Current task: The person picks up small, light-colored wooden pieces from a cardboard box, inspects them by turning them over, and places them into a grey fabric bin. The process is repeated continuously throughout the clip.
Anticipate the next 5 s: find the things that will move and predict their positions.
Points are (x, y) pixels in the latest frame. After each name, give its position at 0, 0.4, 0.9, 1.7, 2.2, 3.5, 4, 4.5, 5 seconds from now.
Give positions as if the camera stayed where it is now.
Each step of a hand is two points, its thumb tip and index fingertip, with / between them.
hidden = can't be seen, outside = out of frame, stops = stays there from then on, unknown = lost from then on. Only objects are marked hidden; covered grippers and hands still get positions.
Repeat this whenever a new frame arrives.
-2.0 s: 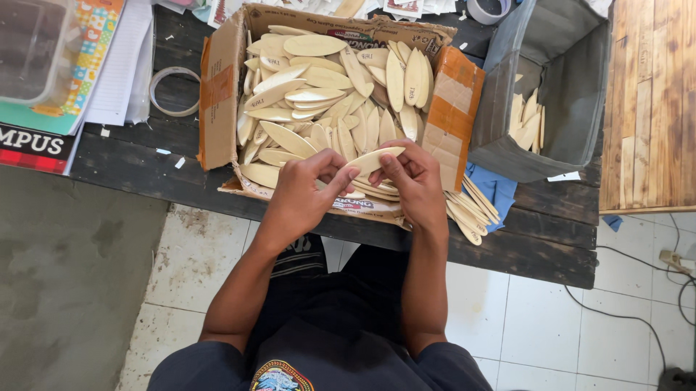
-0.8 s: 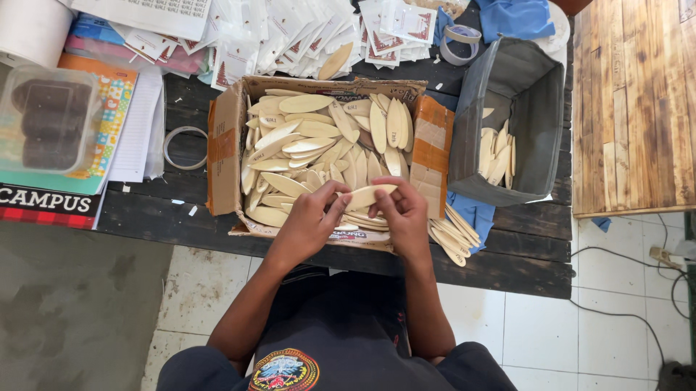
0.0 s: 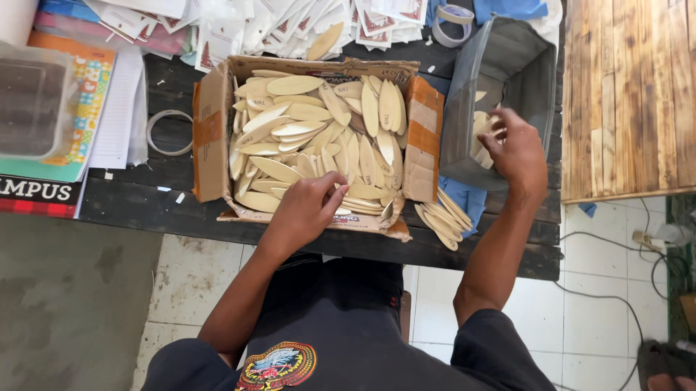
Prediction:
light oval wooden piece: hidden hidden (357, 155) (348, 174) (350, 178) (355, 177) (354, 175) (354, 174) (346, 170)
left hand: (343, 191)/(346, 188) (326, 181)/(341, 179) (320, 172)/(329, 158) (335, 182)/(332, 175) (333, 195)/(334, 173) (337, 193)/(348, 170) (338, 188)/(344, 173) (339, 187)/(343, 174) (333, 173)/(336, 172)
right hand: (483, 136)/(489, 114) (354, 166)/(351, 157) (369, 167)/(360, 155) (377, 164)/(372, 158) (376, 162)/(371, 157) (379, 163)/(371, 142) (357, 179)/(370, 145) (391, 165)/(375, 148) (366, 169)/(358, 152)

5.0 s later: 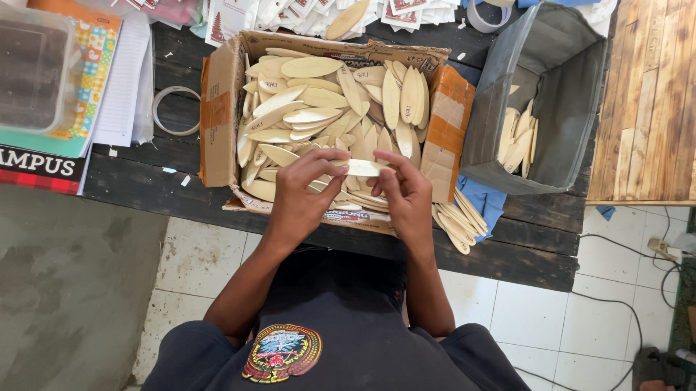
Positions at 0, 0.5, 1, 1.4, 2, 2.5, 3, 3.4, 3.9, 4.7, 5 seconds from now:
light oval wooden piece: (362, 168) (372, 176) (371, 180) stops
left hand: (348, 172)/(352, 172) (352, 184)/(361, 172) (354, 185)/(361, 178) (354, 185)/(360, 179) (355, 186)/(356, 182) (358, 183)/(354, 182) (356, 187)/(349, 194) (357, 187)/(349, 192) (355, 186)/(351, 191) (359, 187)/(354, 185) (358, 191)/(352, 184)
right hand: (384, 169)/(377, 149) (384, 169)/(385, 154) (385, 176)/(375, 167) (387, 175)/(376, 165) (374, 184)/(380, 170) (376, 183)/(377, 163) (376, 185)/(377, 162) (374, 189)/(378, 162) (375, 192)/(378, 167) (379, 182)/(385, 150) (374, 184)/(379, 152)

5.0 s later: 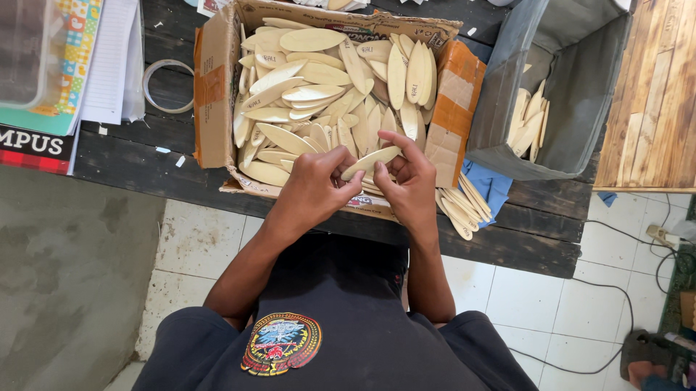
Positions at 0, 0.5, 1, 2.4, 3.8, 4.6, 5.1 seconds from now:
left hand: (360, 174)/(354, 166) (356, 179)/(353, 175) (359, 176)/(356, 175) (361, 177)/(355, 180) (361, 175)/(351, 183) (353, 172)/(367, 173) (356, 188)/(365, 178)
right hand: (377, 167)/(383, 133) (380, 171)/(385, 136) (395, 159)/(391, 136) (399, 156)/(392, 142) (402, 154)/(395, 150) (401, 152)/(400, 144) (396, 155)/(395, 144)

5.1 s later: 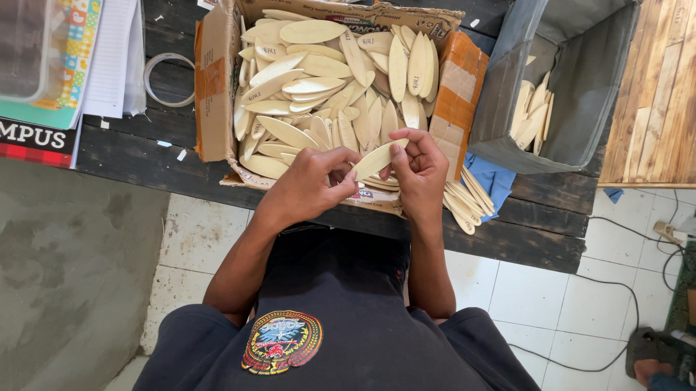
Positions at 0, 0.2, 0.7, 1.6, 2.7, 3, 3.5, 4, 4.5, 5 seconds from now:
light oval wooden piece: (378, 159) (379, 159) (379, 161) (378, 162) (377, 169) stops
left hand: (356, 179)/(366, 169) (354, 173)/(367, 171) (356, 174)/(365, 175) (356, 173)/(366, 178) (357, 185)/(359, 186) (359, 188)/(359, 190) (362, 182)/(359, 189) (363, 175)/(364, 181) (366, 180)/(357, 184) (366, 178)/(358, 183)
right hand: (397, 146)/(396, 136) (397, 146)/(395, 135) (395, 146)/(393, 135) (394, 146)/(392, 136) (390, 149)/(389, 138) (389, 151)/(390, 143) (384, 150)/(384, 140) (382, 155)/(380, 143) (375, 163)/(376, 145) (385, 162)/(377, 149)

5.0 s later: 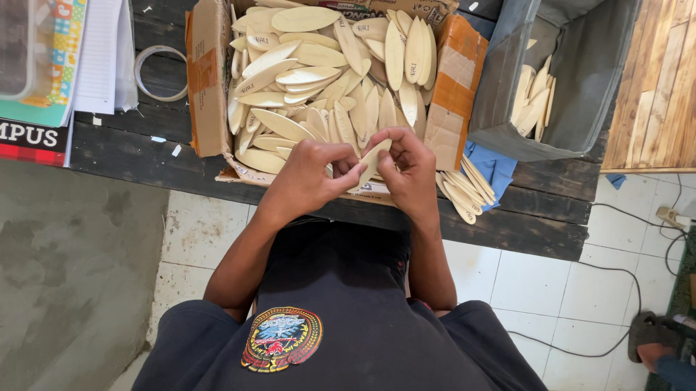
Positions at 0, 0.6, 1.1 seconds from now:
light oval wooden piece: (371, 163) (369, 145) (368, 147)
left hand: (364, 169)/(356, 173) (357, 158)/(356, 163) (355, 157)/(354, 163)
right hand: (383, 151)/(375, 139) (373, 152)/(382, 121) (378, 144)/(380, 129)

